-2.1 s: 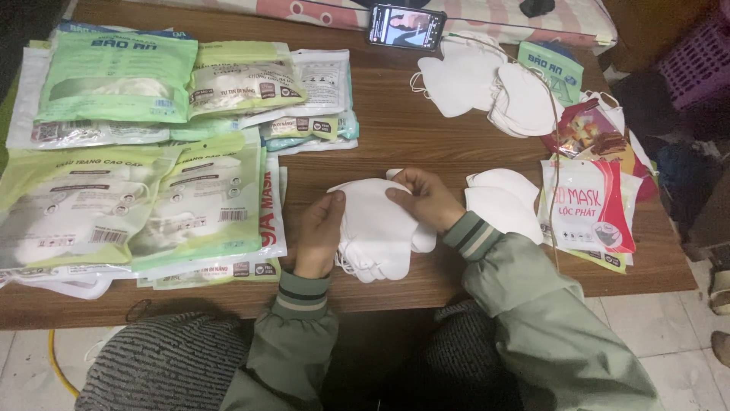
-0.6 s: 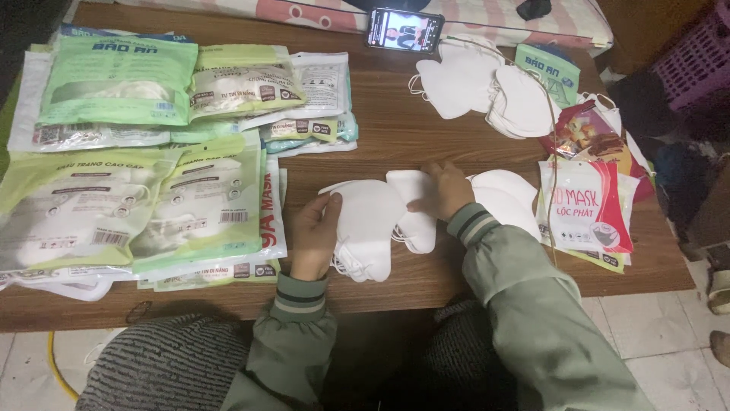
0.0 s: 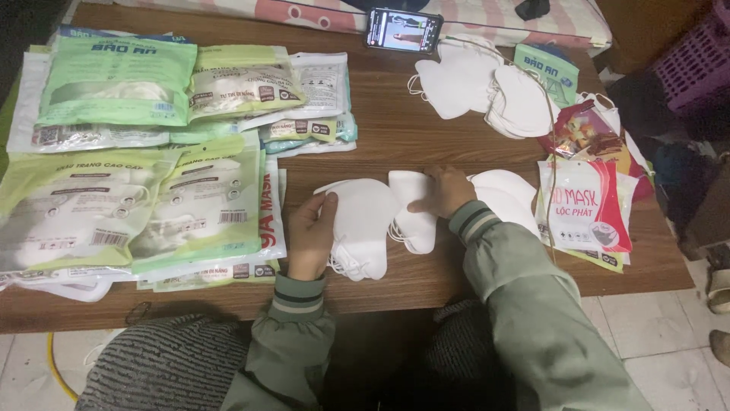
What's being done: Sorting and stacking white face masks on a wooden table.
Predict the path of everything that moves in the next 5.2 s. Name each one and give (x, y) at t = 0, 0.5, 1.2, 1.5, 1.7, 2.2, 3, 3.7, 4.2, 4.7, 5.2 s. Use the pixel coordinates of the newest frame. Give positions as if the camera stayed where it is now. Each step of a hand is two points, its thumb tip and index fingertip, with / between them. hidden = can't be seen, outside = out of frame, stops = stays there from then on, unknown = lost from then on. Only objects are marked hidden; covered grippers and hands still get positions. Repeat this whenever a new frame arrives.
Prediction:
stack of white face masks: (359, 227) (359, 227) (357, 226) (354, 231) (353, 245) (356, 243) (361, 230) (362, 230) (362, 230) (360, 229) (353, 239)
white face mask: (414, 209) (414, 208) (422, 191) (404, 218) (388, 226) (379, 231) (366, 227) (366, 227) (367, 227) (363, 226) hidden
white face mask: hidden hidden hidden hidden hidden hidden (413, 209) (413, 208) (413, 208) (427, 189) (392, 226)
left hand: (332, 195)/(339, 194) (334, 194)/(341, 194) (333, 194)/(338, 194) (337, 192)/(346, 191) (342, 190)/(352, 189) (347, 193)/(359, 197) (339, 195)/(344, 194) (340, 196)/(345, 195) (339, 196)/(344, 194) (335, 194)/(341, 193) (346, 198)/(351, 197)
right hand: (408, 206)/(428, 172) (408, 207)/(429, 176) (427, 170)/(433, 165) (402, 190)/(408, 185) (388, 198)/(394, 194) (376, 202)/(385, 199) (411, 201)/(427, 173) (410, 203)/(426, 172) (409, 201)/(423, 175) (444, 160)/(454, 154) (396, 197)/(399, 194)

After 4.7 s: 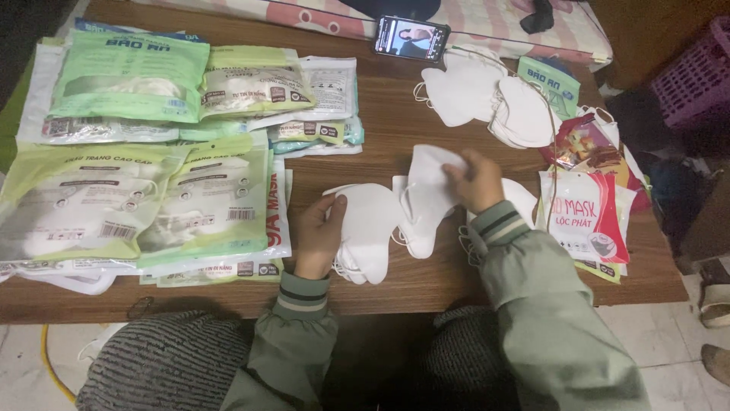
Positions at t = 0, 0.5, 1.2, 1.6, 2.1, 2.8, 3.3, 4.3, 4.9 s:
white face mask: (430, 194) (397, 229) (379, 236) (366, 226) (367, 228) (365, 227) hidden hidden hidden
white face mask: hidden hidden hidden (415, 213) (415, 213) (433, 182) (385, 231) (371, 230) (377, 237)
white face mask: hidden hidden hidden hidden hidden hidden (412, 186) (412, 186) (415, 201)
left hand: (341, 196)/(346, 195) (351, 200)/(356, 199) (362, 200)/(363, 200) (338, 194)/(344, 192) (339, 197)/(343, 193) (340, 197)/(344, 196) (353, 198)/(356, 195) (342, 198)/(346, 197) (354, 205)/(355, 204)
right hand: (448, 166)/(458, 160) (401, 200)/(404, 197) (383, 209)/(386, 206) (416, 197)/(425, 179) (415, 206)/(432, 172) (456, 156)/(460, 150) (395, 199)/(396, 196) (415, 189)/(420, 179) (416, 204)/(432, 179)

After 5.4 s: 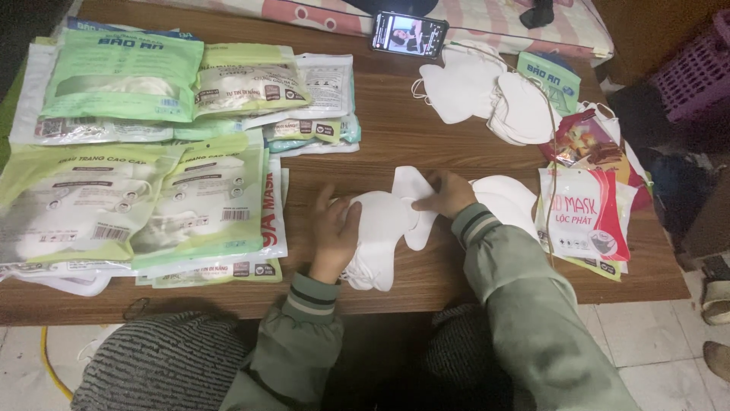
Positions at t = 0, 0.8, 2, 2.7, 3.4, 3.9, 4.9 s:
stack of white face masks: (373, 237) (366, 236) (371, 236) (361, 223) (355, 226) (356, 228) (354, 235)
white face mask: (415, 204) (400, 198) (371, 230) (355, 217) (350, 218) (358, 222) (351, 229)
white face mask: hidden hidden hidden hidden (411, 190) (418, 206) (393, 217)
left hand: (355, 201)/(353, 198) (343, 194)/(349, 192) (358, 201)/(349, 184) (334, 200)/(336, 184) (337, 201)/(338, 184) (340, 208)/(347, 195) (342, 193)/(355, 197)
right hand: (412, 204)/(429, 182) (416, 187)/(423, 166) (382, 204)/(390, 197) (395, 183)/(389, 182) (383, 222)/(386, 210) (408, 206)/(428, 162) (401, 186)/(402, 180)

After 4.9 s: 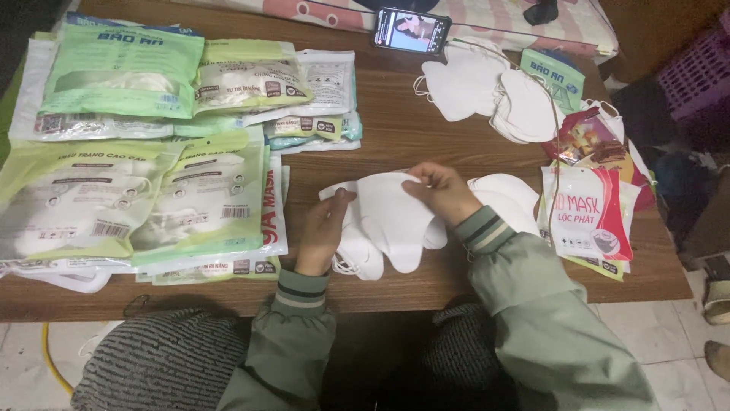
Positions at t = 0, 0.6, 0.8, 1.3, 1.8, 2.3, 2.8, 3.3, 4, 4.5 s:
white face mask: (395, 216) (366, 226) (364, 226) (364, 225) (365, 226) (363, 226) (357, 227) hidden hidden hidden
white face mask: hidden (416, 209) (418, 206) (417, 205) (417, 205) (417, 204) (405, 205) (378, 222) (369, 224) (370, 225)
right hand: (402, 184)/(404, 178) (411, 172)/(411, 166) (412, 192)/(429, 160) (415, 197)/(429, 158) (414, 198)/(426, 161) (420, 179)/(425, 163) (416, 171)/(417, 168) (383, 188)/(384, 185) (407, 187)/(418, 164) (407, 200)/(426, 160)

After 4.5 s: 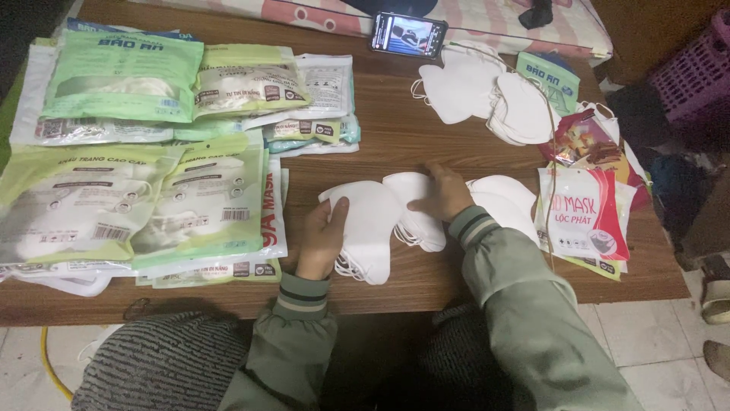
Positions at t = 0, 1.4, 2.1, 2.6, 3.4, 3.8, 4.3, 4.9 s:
white face mask: (414, 208) (392, 212) (366, 222) stops
white face mask: hidden hidden (409, 208) (410, 204) (416, 200) (423, 193) (439, 184) (446, 165)
right hand: (405, 201)/(424, 162) (398, 188)/(399, 181) (390, 183)/(390, 180) (399, 204)/(421, 164) (406, 200)/(428, 162) (422, 187)/(432, 170) (448, 174)/(458, 162) (448, 150)/(473, 144)

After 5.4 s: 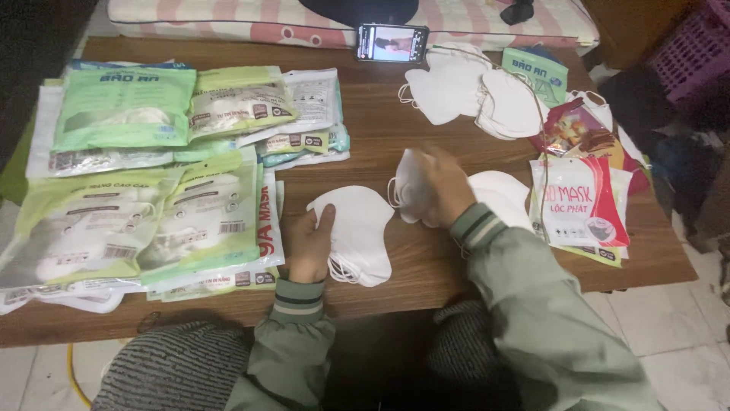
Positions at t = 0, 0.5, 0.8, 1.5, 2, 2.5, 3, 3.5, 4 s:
stack of white face masks: (357, 233) (376, 239) (369, 231) (373, 226) (365, 226) (359, 218) stops
white face mask: (417, 186) (464, 165) stops
left hand: (331, 204)/(338, 208) (344, 190)/(342, 183) (322, 207)/(344, 210) (325, 197)/(335, 200) (372, 231)/(348, 202) (350, 208)/(352, 193) (344, 203)/(356, 196) stops
right hand: (408, 206)/(414, 153) (385, 218)/(375, 195) (372, 232)/(381, 226) (378, 240)/(373, 228) (376, 238)/(378, 201) (400, 210)/(391, 181) (402, 211)/(391, 179) (397, 209)/(393, 191) (397, 209)/(388, 192)

